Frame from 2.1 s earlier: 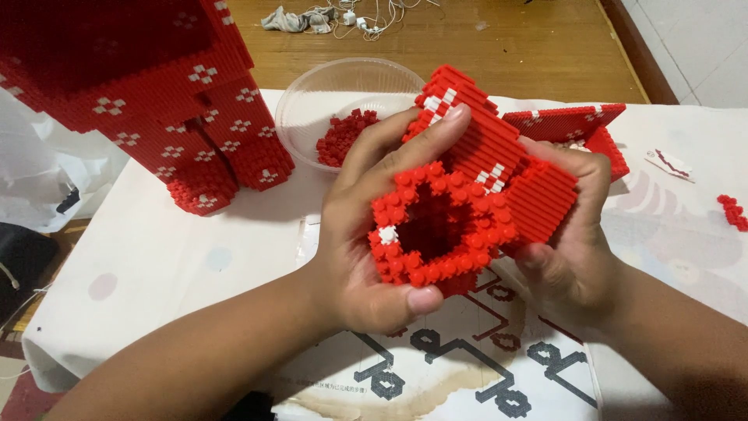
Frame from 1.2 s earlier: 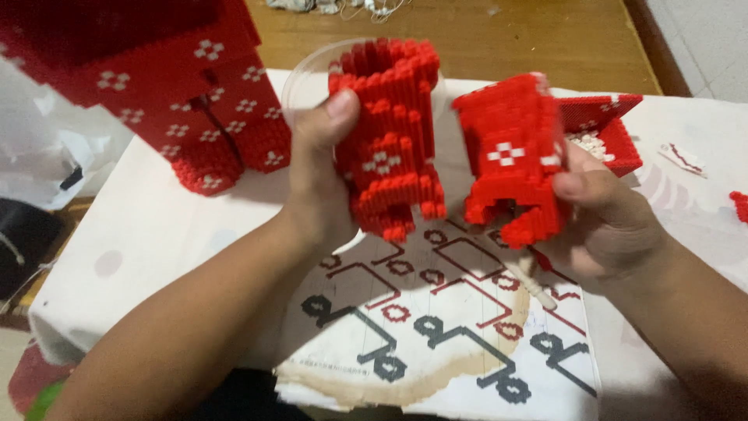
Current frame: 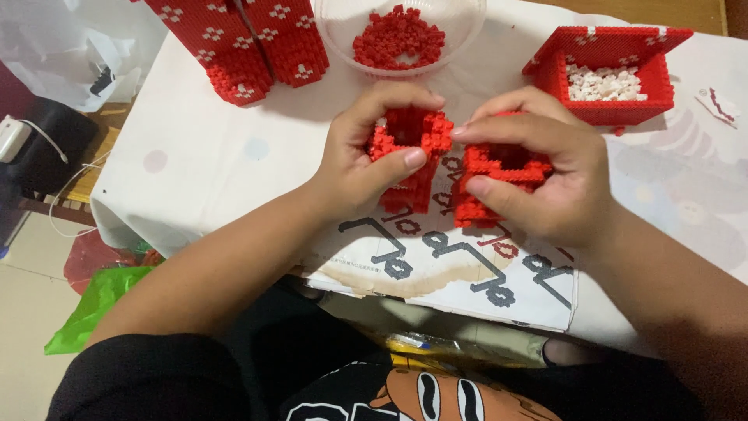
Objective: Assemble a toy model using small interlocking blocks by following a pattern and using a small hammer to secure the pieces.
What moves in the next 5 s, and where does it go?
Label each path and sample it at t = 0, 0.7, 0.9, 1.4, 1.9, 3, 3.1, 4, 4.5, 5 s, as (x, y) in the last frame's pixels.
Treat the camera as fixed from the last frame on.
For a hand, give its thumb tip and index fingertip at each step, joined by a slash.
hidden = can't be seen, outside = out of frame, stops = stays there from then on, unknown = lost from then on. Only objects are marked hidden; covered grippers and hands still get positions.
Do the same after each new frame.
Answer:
red hollow block limb with notched end: (409, 158) (413, 155) (410, 150) (421, 140) (467, 94) (354, 125) (359, 123) (340, 108) (333, 89) (361, 97)
red hollow block limb with white flowers: (497, 173) (495, 168) (496, 167) (523, 184) (568, 207) (606, 134) (591, 133) (589, 85) (583, 85) (582, 86)
left hand: (419, 147)/(432, 101) (416, 155)/(434, 117) (416, 145)/(435, 107) (420, 148)/(433, 92) (429, 51)/(416, 90) (350, 161)/(354, 91) (357, 149)/(355, 95) (354, 131)/(337, 85) (355, 117)/(334, 63) (369, 125)/(363, 77)
right hand: (470, 178)/(464, 130) (464, 168)/(468, 124) (469, 157)/(471, 108) (496, 125)/(481, 120) (516, 198)/(501, 169) (626, 75)/(548, 86) (617, 70)/(545, 78) (631, 22)/(593, 23) (623, 23)/(610, 30) (620, 25)/(612, 40)

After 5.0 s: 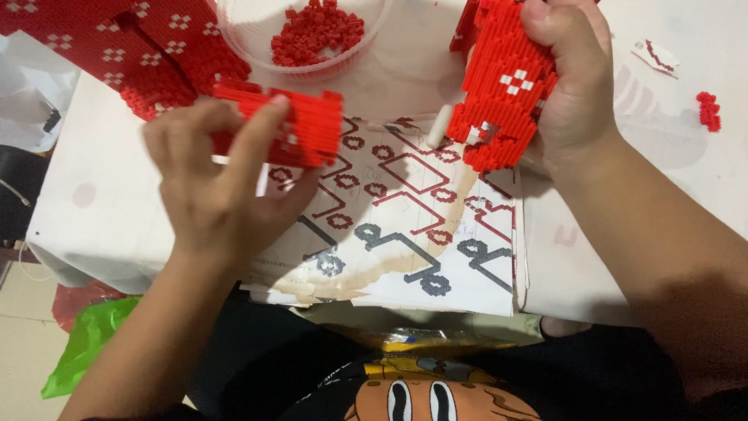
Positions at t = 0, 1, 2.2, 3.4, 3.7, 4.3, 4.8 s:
red hollow block limb with notched end: (278, 124) (288, 107) stops
red hollow block limb with white flowers: (505, 84) (490, 104) (410, 114) (429, 92) (442, 98) (446, 95) (443, 89)
left hand: (305, 146)/(277, 104) (505, 174)/(467, 22) (392, 121)/(435, 113) (434, 116)/(436, 44) (447, 135)/(452, 69) (453, 152)/(447, 73) (451, 146)/(449, 66)
right hand: (529, 17)/(527, 33) (517, 72)/(511, 3) (456, 158)/(472, 152) (547, 72)/(533, 75) (579, 62)/(547, 79) (615, 107)/(603, 131) (600, 88)/(611, 101)

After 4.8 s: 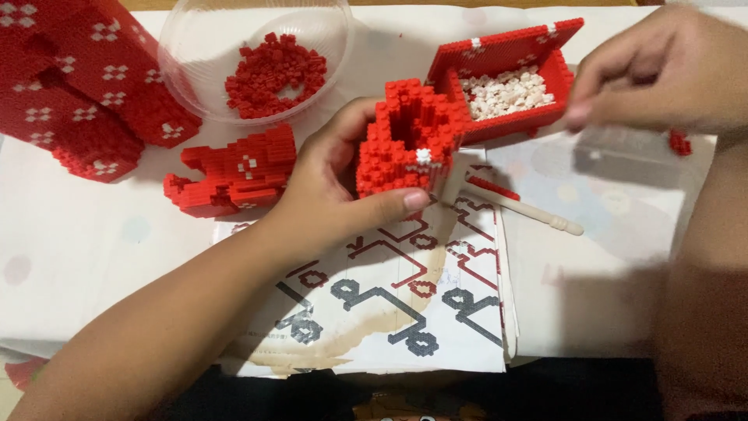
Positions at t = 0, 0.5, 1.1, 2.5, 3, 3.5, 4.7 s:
red hollow block limb with white flowers: (409, 140) (403, 139) (431, 166) (410, 190) (409, 185) (417, 178) (417, 178)
small strip of red blocks: (681, 145) (681, 145) (676, 123) (474, 191) (436, 171) (430, 162) (431, 167)
left hand: (423, 200)/(414, 115) (417, 188)/(409, 115) (443, 225)/(430, 120) (424, 159)/(416, 108) (422, 174)/(433, 114) (418, 172)/(414, 151) (425, 182)/(410, 167)
right hand: (567, 118)/(578, 130) (593, 111)/(617, 122) (646, 156)/(699, 134) (488, 192)/(467, 190) (450, 177)/(453, 158) (441, 172)/(443, 137) (436, 158)/(444, 152)

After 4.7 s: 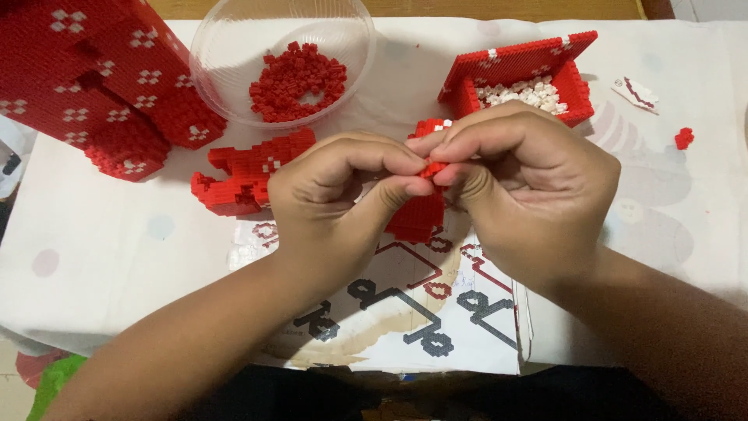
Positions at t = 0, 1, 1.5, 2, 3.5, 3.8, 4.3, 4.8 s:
small strip of red blocks: (432, 170) (439, 142) (438, 187) (542, 200) stops
small clump of red blocks: hidden hidden hidden hidden (571, 127) (572, 88) (559, 151) (567, 162)
left hand: (427, 185)/(414, 170) (427, 183)/(413, 176) (427, 185)/(388, 146) (419, 176)/(408, 152) (419, 179)/(409, 165) stops
right hand: (438, 162)/(446, 157) (457, 136)/(475, 126) (432, 197)/(433, 171) (550, 151)/(551, 156) (588, 135)/(587, 121) (561, 137)/(544, 89) (581, 165)/(580, 145) (579, 180)/(583, 175)

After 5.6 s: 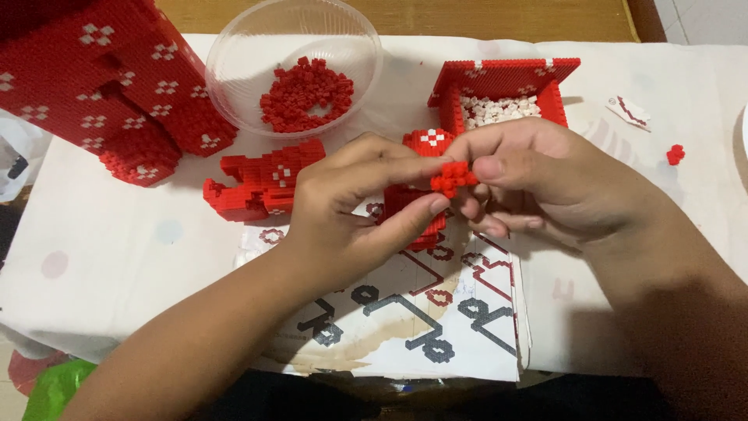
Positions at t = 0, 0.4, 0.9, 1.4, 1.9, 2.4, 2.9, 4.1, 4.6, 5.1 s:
small clump of red blocks: (452, 178) (434, 152) (451, 143) (481, 199) hidden hidden hidden hidden hidden hidden
tiny red block piece: hidden hidden (427, 164) (450, 187) (444, 179) (441, 174) (442, 192) (451, 177) (453, 183) (454, 182)
left hand: (445, 204)/(442, 163) (421, 172)/(424, 153) (425, 174)/(417, 171) (446, 205)/(442, 192) (447, 198)/(434, 162) (434, 184)/(429, 164) (433, 192)/(433, 180) (435, 189)/(432, 171) (436, 198)/(435, 179) (438, 199)/(440, 181)
right hand: (470, 172)/(450, 195) (450, 160)/(436, 159) (458, 157)/(453, 159) (497, 209)/(496, 210) (458, 201)/(451, 173) (444, 196)/(448, 163) (437, 197)/(466, 201) (441, 185)/(455, 168) (442, 173)/(458, 183) (444, 173)/(460, 179)

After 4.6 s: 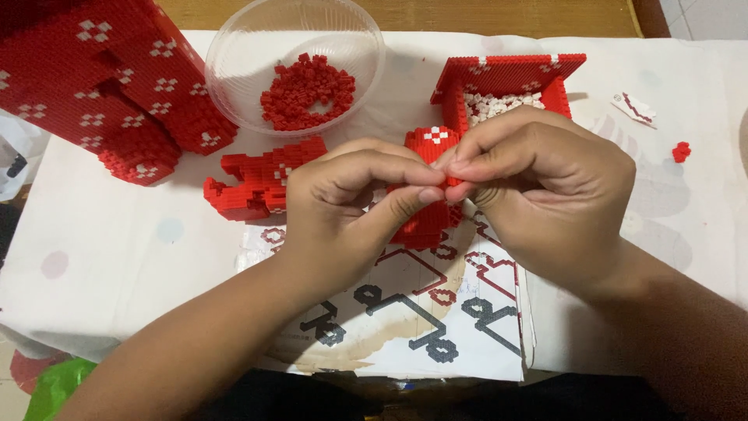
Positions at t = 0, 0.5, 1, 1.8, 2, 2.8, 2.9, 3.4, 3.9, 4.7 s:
small clump of red blocks: hidden hidden hidden hidden hidden hidden hidden (457, 197) (445, 176) (455, 137)
tiny red block piece: (452, 181) (454, 180) (445, 183) (469, 176) (533, 179) hidden hidden hidden hidden hidden
left hand: (435, 197)/(434, 177) (438, 197)/(439, 179) (434, 185)/(426, 183) (435, 186)/(437, 174) (435, 185)/(438, 176) (432, 184)/(436, 175) (433, 185)/(437, 175) (454, 216)/(453, 171) (430, 191)/(426, 167) (446, 193)/(442, 184)
right hand: (441, 171)/(458, 181) (444, 171)/(460, 177) (440, 179)/(456, 183) (470, 186)/(461, 163) (549, 186)/(540, 193) (467, 239)/(475, 226) (472, 242)/(485, 225) (453, 207)/(478, 196) (455, 191)/(457, 158) (458, 143)/(468, 129)

